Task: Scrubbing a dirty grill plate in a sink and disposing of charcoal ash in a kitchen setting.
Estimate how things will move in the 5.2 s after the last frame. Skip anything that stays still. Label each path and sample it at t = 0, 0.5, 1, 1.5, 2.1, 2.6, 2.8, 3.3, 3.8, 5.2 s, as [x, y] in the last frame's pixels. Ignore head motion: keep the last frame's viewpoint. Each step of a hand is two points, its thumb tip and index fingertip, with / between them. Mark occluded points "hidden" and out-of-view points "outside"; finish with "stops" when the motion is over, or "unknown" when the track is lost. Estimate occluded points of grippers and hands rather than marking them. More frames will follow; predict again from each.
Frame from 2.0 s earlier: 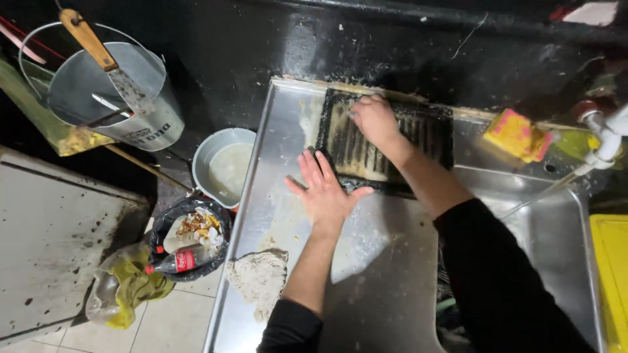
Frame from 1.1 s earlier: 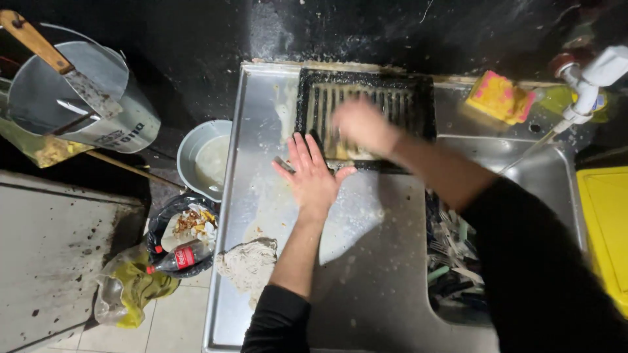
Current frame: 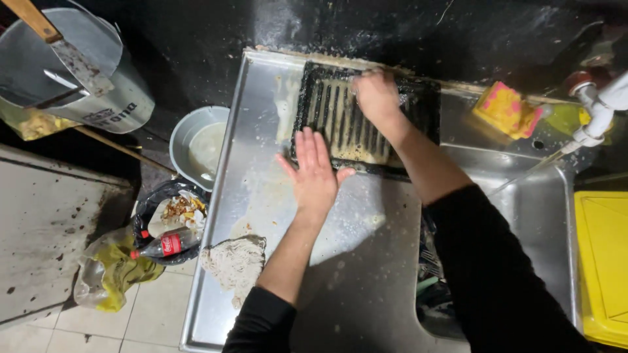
steel wool scrubber: [357, 86] [360, 88] [364, 90] hidden hidden hidden hidden [398, 94] [384, 86] [396, 102]
left hand: [355, 172]/[314, 134] [360, 173]/[324, 131] [358, 173]/[324, 131] [359, 172]/[325, 132] [360, 172]/[327, 132] [360, 170]/[327, 130] [361, 170]/[328, 129] [363, 169]/[330, 129] [376, 177]/[356, 135] [376, 170]/[357, 131]
right hand: [361, 92]/[358, 90] [361, 119]/[356, 116] [370, 99]/[367, 99] [374, 136]/[370, 133] [385, 116]/[379, 116] [387, 125]/[382, 126] [398, 117]/[396, 118] [402, 103]/[397, 103] [389, 94]/[383, 92] [398, 113]/[396, 111]

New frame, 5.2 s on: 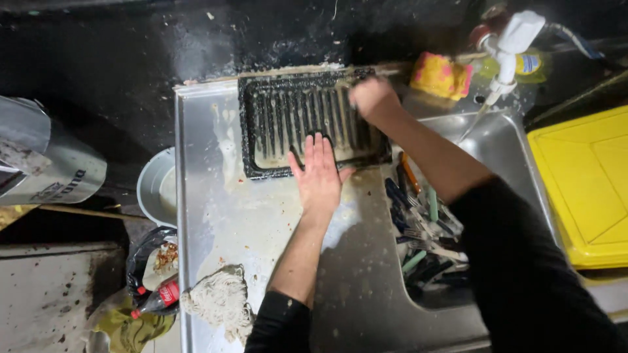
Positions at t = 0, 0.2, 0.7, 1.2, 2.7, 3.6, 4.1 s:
black ridged grill plate: [313, 123] [313, 123] [313, 123] [340, 171] outside [502, 177] [434, 205]
left hand: [352, 170]/[322, 138] [352, 169]/[324, 137] [353, 171]/[324, 139] [354, 189]/[341, 159] [418, 165]/[392, 161] [369, 135]/[338, 117] [326, 192]/[297, 167]
right hand: [359, 108]/[356, 107] [364, 125]/[360, 124] [364, 106]/[367, 105] [405, 173]/[404, 165] [609, 231]/outside [481, 160]/[475, 147] [427, 190]/[424, 169]

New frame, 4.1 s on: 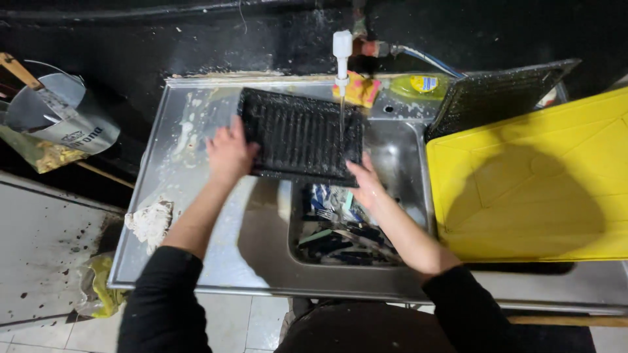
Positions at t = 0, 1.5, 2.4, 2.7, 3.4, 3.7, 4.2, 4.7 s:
black ridged grill plate: [300, 136] [373, 173] [299, 164] [307, 143] [413, 121] [479, 94] [490, 101] hidden
left hand: [260, 145]/[239, 121] [340, 127]/[339, 118] [225, 158]/[217, 135] [237, 145]/[254, 148] [354, 136]/[364, 144] [347, 133]/[343, 131] [335, 183]/[341, 172] [193, 213]/[193, 204]
right hand: [348, 161]/[357, 150] [429, 200]/[432, 184] [397, 136]/[352, 135] [377, 122]/[369, 111] [497, 74]/[506, 70] [541, 59]/[560, 58] [507, 90]/[521, 88] [389, 178]/[381, 174]

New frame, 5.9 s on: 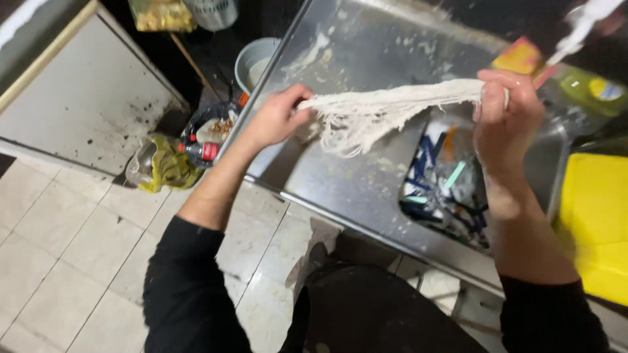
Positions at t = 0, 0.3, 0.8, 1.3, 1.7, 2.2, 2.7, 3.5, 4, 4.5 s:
white stringy rag: [378, 113] [365, 138] [318, 176] [322, 76] [377, 84] [430, 145] [333, 206] [407, 98] [456, 110] [489, 98]
yellow and pink sponge: [517, 59] [517, 59] [517, 59] [517, 59] [517, 59] [517, 59] [517, 59] [454, 86] [511, 78] [479, 78]
left hand: [312, 120]/[309, 105] [279, 138]/[281, 132] [302, 157]/[258, 158] [330, 39]/[317, 14] [401, 32]/[386, 7] [463, 111]/[481, 110] [332, 179]/[299, 154] [426, 48]/[421, 22] [497, 99]/[494, 99] [492, 109]/[494, 92]
right hand: [489, 90]/[479, 87] [483, 163]/[482, 153] [351, 226]/[337, 194] [302, 129]/[321, 87] [341, 108]/[364, 81] [440, 177]/[437, 161] [394, 217]/[378, 203] [478, 88]/[480, 72] [538, 69]/[550, 53] [508, 88]/[514, 84]

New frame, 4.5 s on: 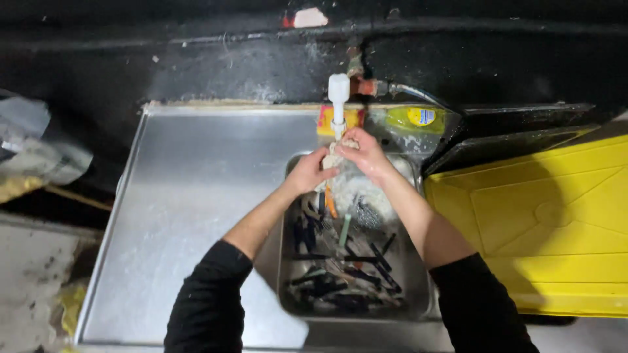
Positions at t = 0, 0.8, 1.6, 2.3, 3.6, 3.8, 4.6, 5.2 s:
white stringy rag: [335, 157] [342, 189] [331, 189] [342, 165] [320, 188] [323, 187] [338, 180] hidden
left hand: [336, 171]/[332, 155] [344, 158]/[338, 155] [335, 166]/[338, 162] [354, 181]/[351, 161] [326, 194]/[325, 185] [327, 173]/[338, 158] [331, 174]/[345, 158] [336, 187]/[336, 180]
right hand: [338, 150]/[343, 144] [356, 162]/[355, 161] [335, 187]/[346, 147] [350, 151]/[350, 140] [330, 174]/[329, 170] [332, 181]/[333, 173] [337, 191]/[341, 187] [331, 166]/[332, 162]

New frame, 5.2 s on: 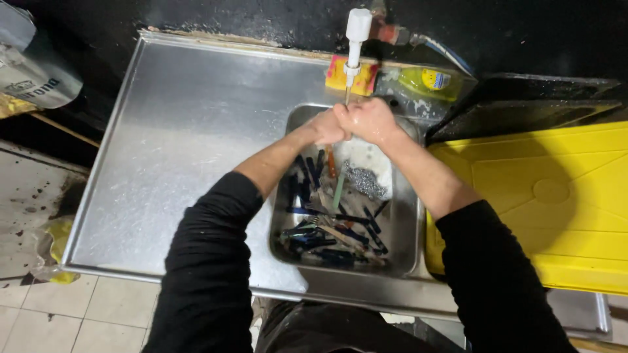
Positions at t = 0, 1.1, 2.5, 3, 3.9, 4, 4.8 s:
white stringy rag: hidden [329, 194] [188, 263] [429, 306] [145, 244] [116, 243] [107, 189]
left hand: [347, 135]/[348, 127] [310, 213]/[308, 197] [192, 280]/[169, 250] [150, 276]/[153, 251] [35, 263]/[39, 245] [4, 265]/[9, 247] [125, 198]/[91, 177]
right hand: [345, 110]/[346, 107] [341, 180]/[337, 179] [244, 281]/[244, 252] [395, 332]/[399, 305] [114, 277]/[109, 259] [71, 269]/[75, 256] [376, 277]/[395, 264]

